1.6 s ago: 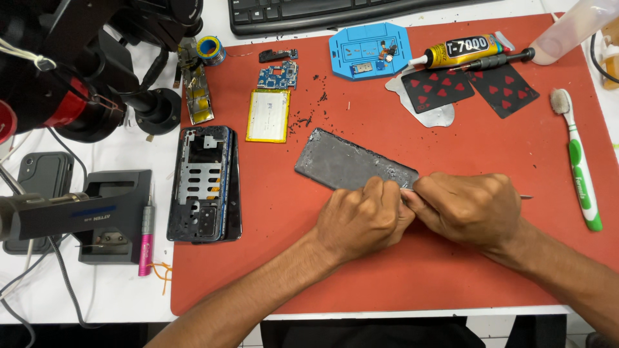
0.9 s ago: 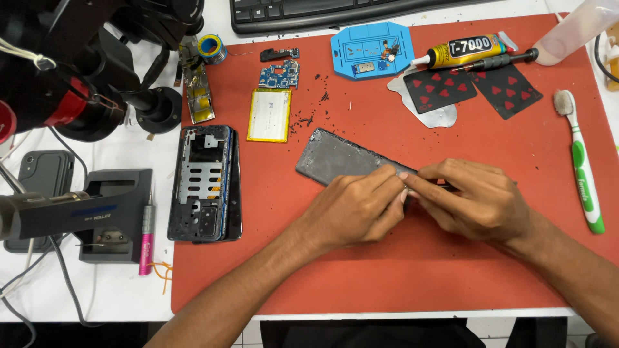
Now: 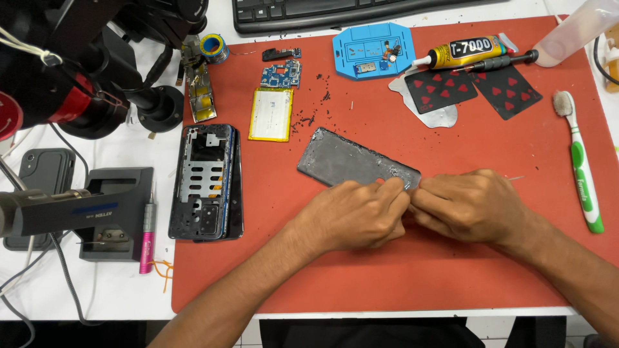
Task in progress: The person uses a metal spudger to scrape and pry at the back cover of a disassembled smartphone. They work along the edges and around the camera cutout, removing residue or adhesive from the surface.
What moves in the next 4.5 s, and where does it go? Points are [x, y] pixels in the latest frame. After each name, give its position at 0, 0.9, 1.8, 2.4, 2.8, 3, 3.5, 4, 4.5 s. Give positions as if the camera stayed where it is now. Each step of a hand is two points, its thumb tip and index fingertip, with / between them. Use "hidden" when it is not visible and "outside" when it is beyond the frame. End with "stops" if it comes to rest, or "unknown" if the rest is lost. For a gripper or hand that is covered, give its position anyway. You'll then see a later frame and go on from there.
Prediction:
dark gray phone back cover: [358, 173] [358, 173] [355, 172] [359, 173] [357, 186] stops
metal tweezers-style spudger: [459, 189] [461, 183] [453, 172] [475, 151] [455, 175] [462, 171] stops
left hand: [394, 207]/[381, 211] [390, 187]/[373, 200] [330, 112]/[315, 122] [385, 217]/[386, 157] [395, 226]/[379, 166] [396, 226]/[377, 166] [395, 226]/[376, 175] stops
right hand: [415, 198]/[436, 205] [419, 185]/[442, 191] [406, 183]/[414, 174] [444, 151]/[424, 134] [421, 182]/[414, 167] [420, 183]/[427, 178] [419, 182]/[422, 183] [419, 177]/[422, 181] [421, 177]/[427, 185]

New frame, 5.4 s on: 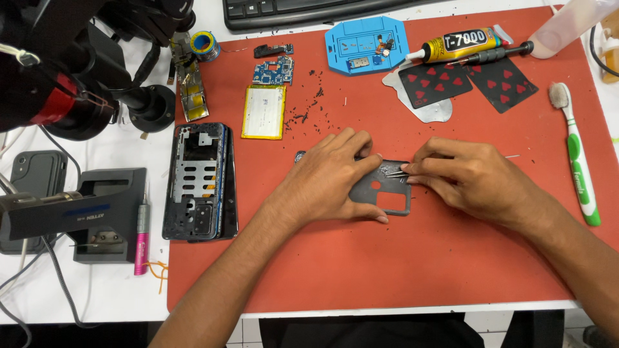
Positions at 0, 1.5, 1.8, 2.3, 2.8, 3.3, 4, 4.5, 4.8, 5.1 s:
right hand: [410, 175]/[412, 175] [416, 180]/[423, 181] [417, 175]/[436, 183] [414, 177]/[420, 175] [414, 173]/[426, 179] [414, 178]/[418, 169] [419, 176]/[429, 179] [432, 173]/[417, 169] [426, 169]/[415, 160] [424, 171]/[434, 171]

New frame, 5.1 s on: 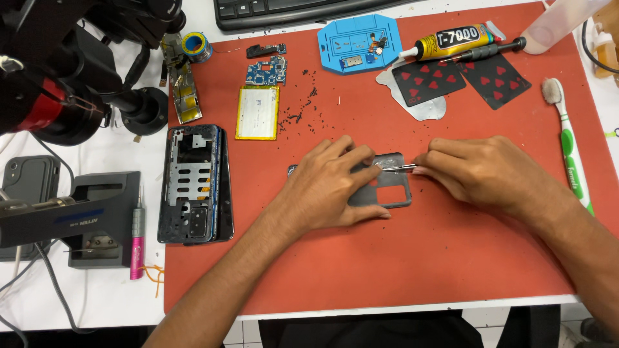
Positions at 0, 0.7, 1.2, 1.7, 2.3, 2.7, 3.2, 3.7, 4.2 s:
left hand: [391, 215]/[375, 173] [391, 216]/[371, 162] stops
right hand: [419, 169]/[429, 169] [415, 173]/[424, 171] [417, 171]/[433, 172] [418, 170]/[439, 178] [414, 173]/[430, 173] [416, 173]/[429, 173] [415, 172]/[423, 170] [417, 170]/[428, 168] [414, 169]/[429, 170]

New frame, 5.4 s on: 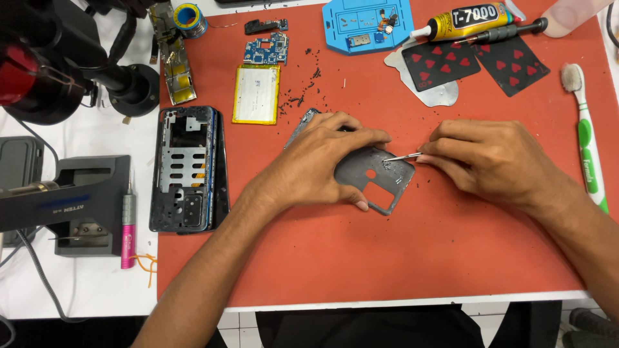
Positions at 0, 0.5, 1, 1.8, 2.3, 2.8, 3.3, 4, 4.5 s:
left hand: [370, 216]/[387, 141] [373, 216]/[382, 153] [385, 216]/[371, 162] [386, 206]/[368, 166] [374, 204]/[374, 161] [379, 208]/[374, 164] [379, 208]/[377, 160] [380, 210]/[372, 163] [379, 211]/[372, 164]
right hand: [420, 154]/[424, 154] [421, 157]/[431, 161] [428, 147]/[441, 159] [422, 165]/[432, 160] [423, 164]/[432, 154] [423, 158]/[425, 143] [430, 154]/[427, 138] [426, 156]/[439, 160] [426, 161]/[422, 154]

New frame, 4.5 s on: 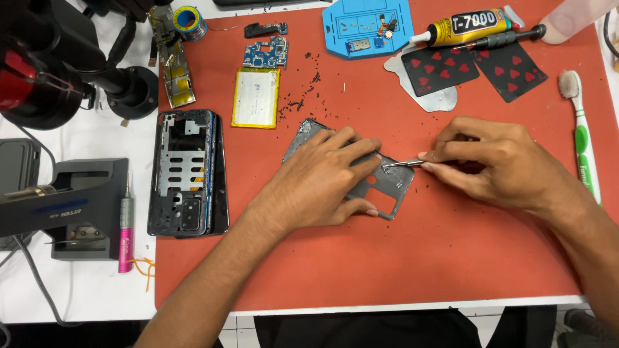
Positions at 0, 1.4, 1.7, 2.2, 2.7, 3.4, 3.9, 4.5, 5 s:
left hand: [380, 216]/[372, 169] [381, 214]/[369, 171] [380, 215]/[374, 167] [382, 216]/[376, 168] [379, 214]/[377, 173] [380, 216]/[395, 139] stops
right hand: [427, 166]/[423, 159] [430, 169]/[434, 169] [428, 164]/[441, 170] [434, 165]/[432, 166] [430, 171]/[422, 157] [426, 168]/[437, 156] [432, 165]/[430, 147] [435, 154]/[449, 157] [438, 160]/[450, 166]

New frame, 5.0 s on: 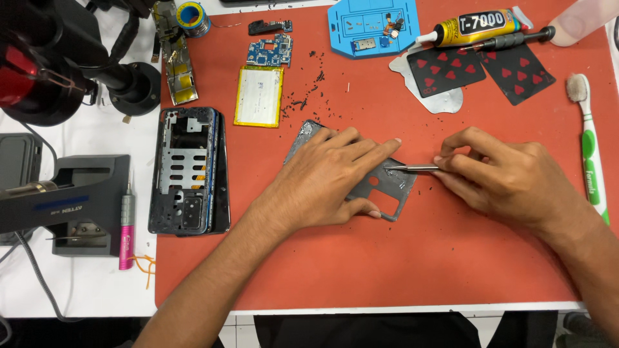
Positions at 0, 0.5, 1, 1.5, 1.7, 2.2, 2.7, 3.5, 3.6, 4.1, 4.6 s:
dark gray phone back cover: [349, 170] [350, 170] [350, 170] [351, 170] [350, 170] [353, 169] [352, 169] [352, 170] [352, 170] [353, 170] [368, 180]
left hand: [381, 218]/[398, 143] [382, 218]/[397, 143] [381, 217]/[383, 171] [387, 220]/[387, 180] [379, 220]/[389, 173] [361, 214]/[381, 164] [361, 214]/[380, 163] [361, 213]/[378, 166] [361, 213]/[378, 167] [361, 214]/[377, 170] [394, 217]/[374, 168]
right hand: [441, 161]/[453, 169] [435, 166]/[461, 166] [434, 172]/[442, 170] [439, 163]/[444, 153] [438, 167]/[440, 153] [437, 163]/[438, 151] [437, 166]/[444, 158] [433, 177]/[439, 156] [439, 171]/[443, 162] [437, 164]/[444, 155] [441, 162]/[437, 148]

